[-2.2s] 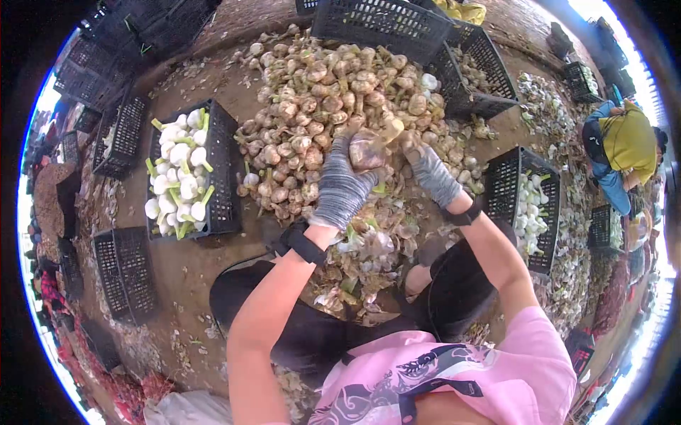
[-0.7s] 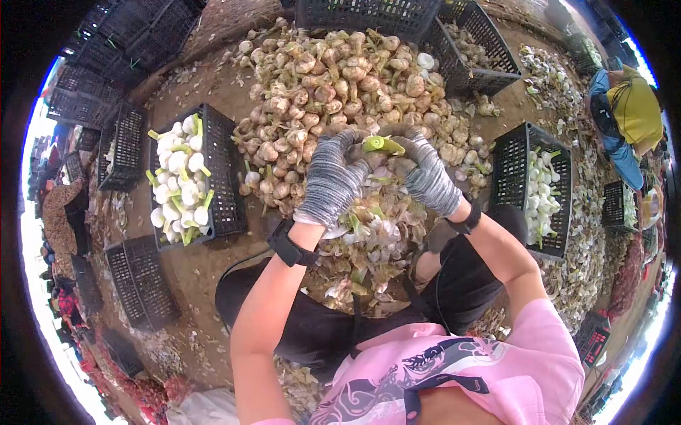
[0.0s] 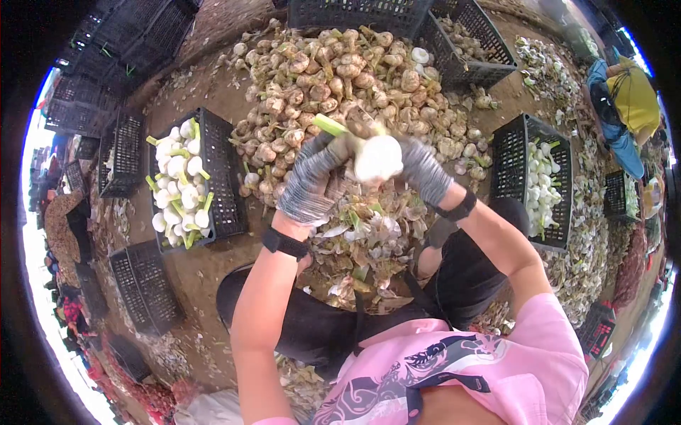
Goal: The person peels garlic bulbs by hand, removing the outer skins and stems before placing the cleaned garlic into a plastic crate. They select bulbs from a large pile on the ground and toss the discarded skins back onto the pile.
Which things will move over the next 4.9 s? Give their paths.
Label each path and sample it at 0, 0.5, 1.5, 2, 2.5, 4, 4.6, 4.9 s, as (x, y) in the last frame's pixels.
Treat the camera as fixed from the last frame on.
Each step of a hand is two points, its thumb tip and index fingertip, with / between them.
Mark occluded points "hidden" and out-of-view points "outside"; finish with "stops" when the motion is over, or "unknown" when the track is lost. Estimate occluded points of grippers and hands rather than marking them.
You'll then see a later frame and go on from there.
white garlic bulb with green stem: (375, 156) (337, 134) (358, 143) (350, 137) (362, 90) hidden hidden hidden
left hand: (342, 143)/(351, 137) (315, 131)/(316, 133) (355, 136)/(342, 134) (320, 130)/(326, 128) (281, 134)/(281, 131) (255, 140)/(254, 139) (260, 143)/(261, 143) (283, 140)/(283, 140)
right hand: (385, 158)/(376, 151) (388, 167)/(384, 141) (379, 142)/(380, 133) (396, 179)/(393, 171) (368, 74)/(360, 81) (351, 244)/(355, 240) (371, 181)/(373, 176) (370, 170)/(371, 163)

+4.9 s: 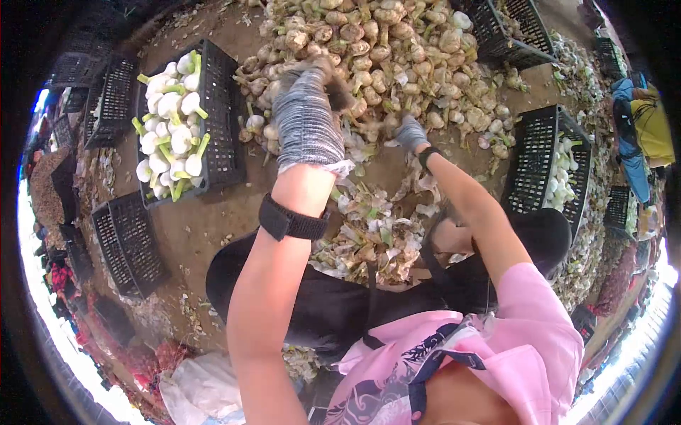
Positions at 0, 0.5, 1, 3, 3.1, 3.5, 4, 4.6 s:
pinkish garlic bulb with long stem: hidden (451, 119) (464, 124) (474, 133) (469, 131) (467, 156) (471, 141) (452, 132)
left hand: (330, 64)/(327, 65) (460, 151)/(443, 107) (485, 158)/(464, 108) (462, 125)/(462, 113) (461, 127)/(459, 115) (471, 152)/(467, 136) (465, 144)/(472, 126) (437, 126)/(442, 116)
right hand: (394, 126)/(396, 119) (480, 126)/(465, 111) (484, 128)/(477, 121) (539, 133)/(526, 132) (504, 142)/(491, 136) (487, 147)/(475, 134) (497, 141)/(500, 122) (483, 145)/(481, 120)

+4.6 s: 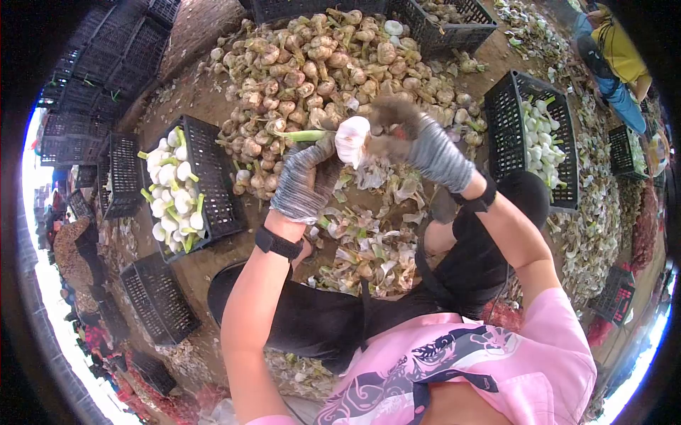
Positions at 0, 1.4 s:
pinkish garlic bulb with long stem: (350, 140) outside
left hand: (328, 141)/(340, 130) (343, 179)/(344, 172)
right hand: (380, 139)/(376, 119) outside

